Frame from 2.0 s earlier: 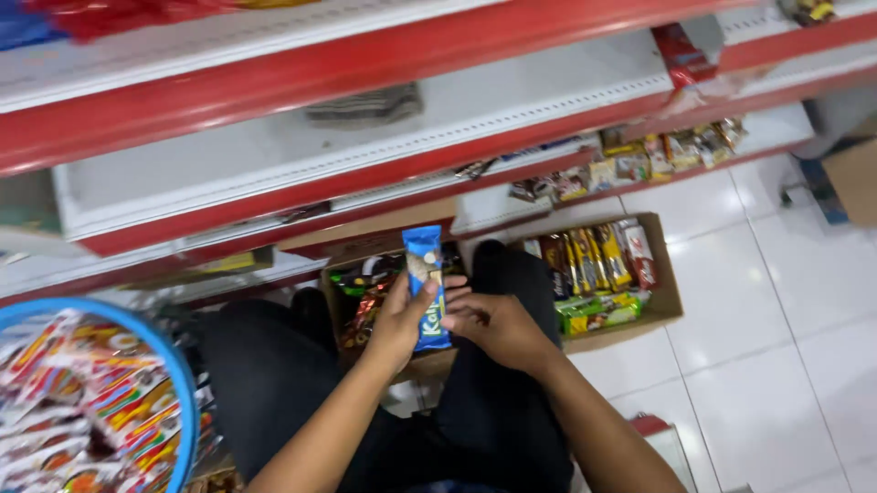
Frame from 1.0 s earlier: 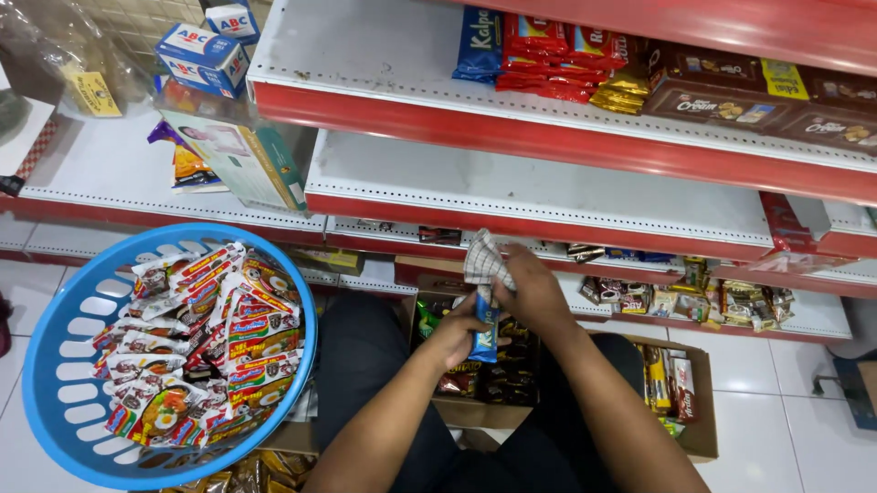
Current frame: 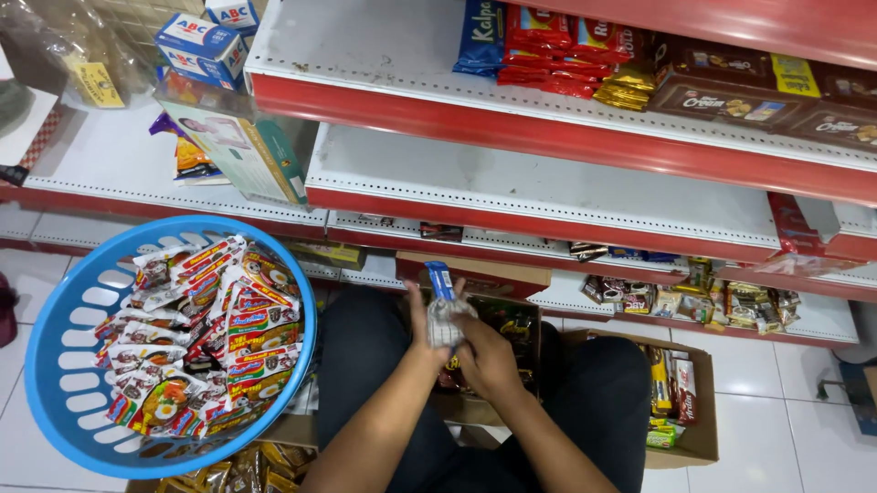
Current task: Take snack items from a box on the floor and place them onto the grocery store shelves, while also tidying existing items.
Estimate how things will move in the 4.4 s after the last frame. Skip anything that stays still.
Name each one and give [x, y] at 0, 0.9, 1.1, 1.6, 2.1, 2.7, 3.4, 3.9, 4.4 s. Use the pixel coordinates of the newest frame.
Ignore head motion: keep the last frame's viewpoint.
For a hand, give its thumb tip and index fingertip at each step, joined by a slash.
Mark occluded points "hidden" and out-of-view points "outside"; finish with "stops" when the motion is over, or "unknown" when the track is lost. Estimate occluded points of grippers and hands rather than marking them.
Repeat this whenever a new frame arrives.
blue Kalpa wafer pack: [443, 294] [491, 302] [486, 298] [460, 79] hidden hidden hidden hidden hidden
checkered cloth: [448, 323] [556, 177] [543, 177] stops
left hand: [408, 280]/[458, 275] [482, 307]/[488, 298] [476, 299]/[480, 293] [462, 59]/[446, 42] outside/[428, 4] outside outside [466, 169]/[458, 129] [640, 336]/[646, 328]
right hand: [465, 345]/[455, 316] [544, 198]/[553, 180] [554, 203]/[557, 187] [590, 175]/[629, 126] [602, 176]/[628, 128] [604, 174]/[628, 130] [607, 172]/[627, 128] [597, 218]/[639, 171] [650, 454]/[652, 463]

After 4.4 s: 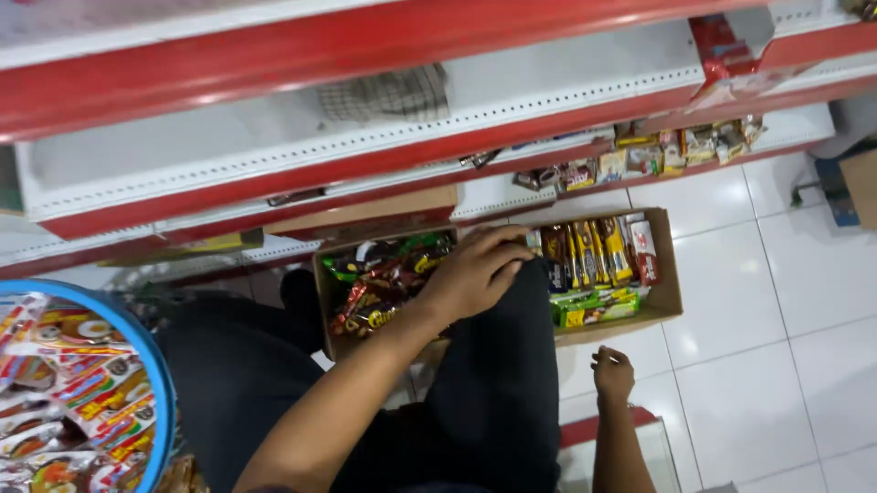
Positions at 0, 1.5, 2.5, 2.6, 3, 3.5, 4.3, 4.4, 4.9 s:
checkered cloth: [385, 95] [385, 95] [368, 96] [377, 97] [423, 261] [358, 292] [331, 279] [330, 311] [374, 174]
brown Cream biscuit pack: hidden [555, 281] [368, 306] [368, 296] [373, 297] [386, 310] [366, 316] [336, 280] [346, 276]
left hand: [521, 269]/[528, 255] [556, 253]/[547, 245] [359, 281]/[368, 256] [362, 279]/[374, 254] [369, 294]/[375, 249] [312, 271]/[371, 251] [297, 278]/[361, 249] [274, 280]/[347, 246] [337, 273]/[324, 234]
right hand: [600, 342]/[606, 346] [552, 290]/[545, 292] [371, 118]/[373, 73] [384, 109]/[394, 85] [423, 252]/[416, 242] [387, 318]/[351, 283] [353, 307]/[340, 260] [352, 330]/[336, 291] [398, 206]/[388, 167]

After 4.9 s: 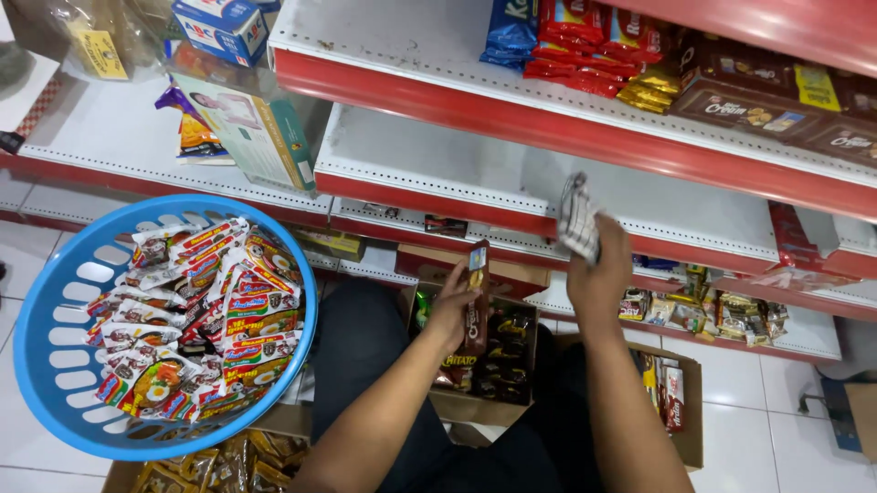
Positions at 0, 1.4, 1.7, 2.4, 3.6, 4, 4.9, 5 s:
checkered cloth: [578, 219] [563, 174] stops
brown Cream biscuit pack: [476, 297] [446, 19] [447, 9] [462, 13] [472, 7] stops
left hand: [475, 290]/[468, 258] [439, 27]/outside [448, 9]/outside [452, 21]/outside [482, 177]/[443, 120] [636, 308]/[639, 283] [658, 321]/[647, 311] [658, 321]/[645, 311]
right hand: [578, 250]/[589, 218] [572, 173]/[631, 114] [570, 170]/[624, 116] [581, 161]/[628, 112] [649, 267]/[686, 239] [632, 416]/[628, 419] [571, 383]/[579, 375] [580, 377]/[585, 375]

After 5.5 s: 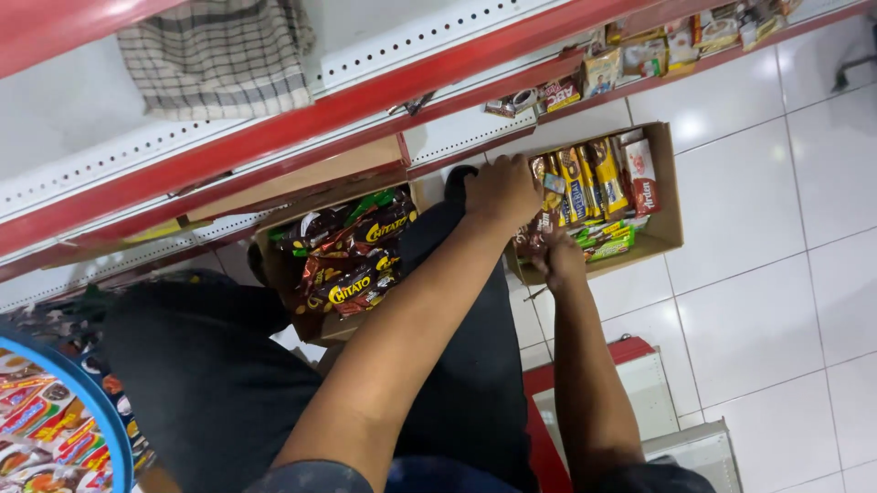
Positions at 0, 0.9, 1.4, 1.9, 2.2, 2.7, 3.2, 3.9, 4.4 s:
checkered cloth: [219, 62] [219, 62] [216, 48] [213, 250] [241, 322] [256, 241] [267, 360] [223, 18] [28, 153]
brown Cream biscuit pack: [543, 219] [258, 291] [281, 283] [285, 313] [250, 258] [279, 278] [228, 267] [312, 231] outside
left hand: [540, 184]/[521, 168] [255, 285]/[249, 242] [266, 279]/[262, 230] [245, 312]/[266, 242] [187, 277]/[254, 237] [227, 273]/[263, 226] [158, 283]/[208, 232] [309, 260]/[296, 215] outside
right hand: [547, 233]/[546, 235] [280, 307]/[285, 285] [231, 95]/[226, 17] [227, 274]/[221, 235] [256, 340]/[240, 301] [244, 265]/[257, 225] [257, 348]/[246, 324] [215, 78]/[209, 24] outside

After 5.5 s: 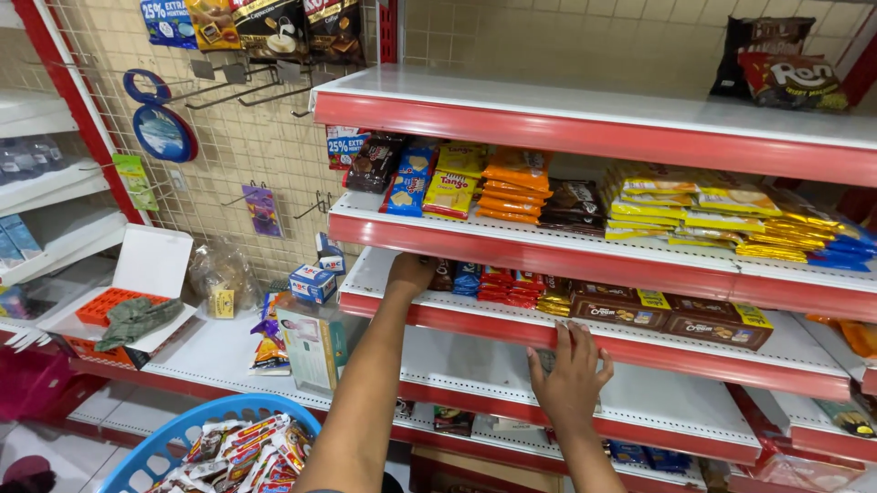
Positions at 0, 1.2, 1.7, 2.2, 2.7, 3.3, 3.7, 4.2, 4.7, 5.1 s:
left hand: [436, 257]/[429, 251] [444, 272]/[439, 256] [445, 270]/[440, 254] [445, 284]/[444, 256] [425, 287]/[417, 270] outside outside outside outside outside/[501, 482]
right hand: [531, 351]/[561, 325] [534, 352]/[559, 324] [536, 352]/[560, 323] [538, 355]/[560, 326] [576, 421]/[596, 378] outside outside outside outside outside

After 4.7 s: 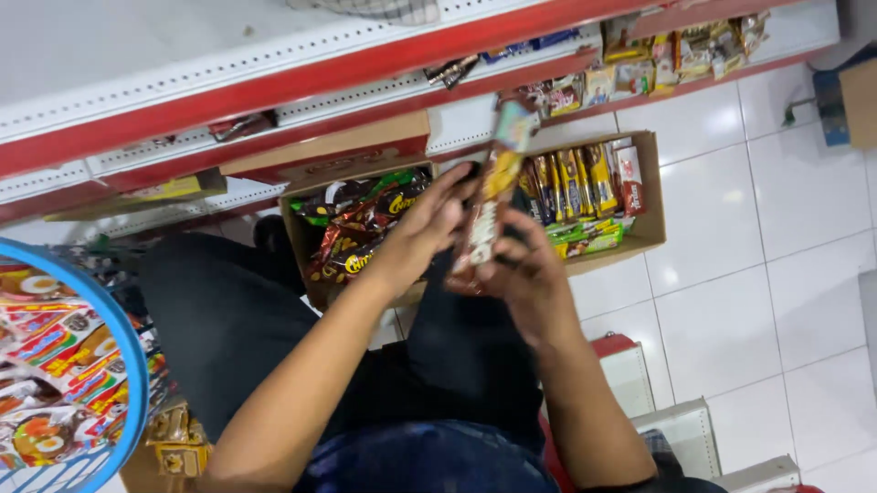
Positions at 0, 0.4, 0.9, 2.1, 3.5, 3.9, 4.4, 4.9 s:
checkered cloth: [377, 10] [377, 10] outside [367, 182] [311, 19] [360, 97] stops
brown Cream biscuit pack: [493, 196] [308, 258] [330, 249] [315, 239] [87, 250] outside outside outside
left hand: [458, 210]/[468, 171] [316, 253]/[306, 205] [331, 243]/[317, 183] [285, 211]/[294, 182] [73, 303]/[71, 206] outside outside outside
right hand: [487, 272]/[499, 220] [348, 295]/[350, 263] [363, 29]/outside [369, 195]/[363, 156] [280, 94]/[228, 23] [72, 41]/outside [86, 39]/outside [97, 27]/outside

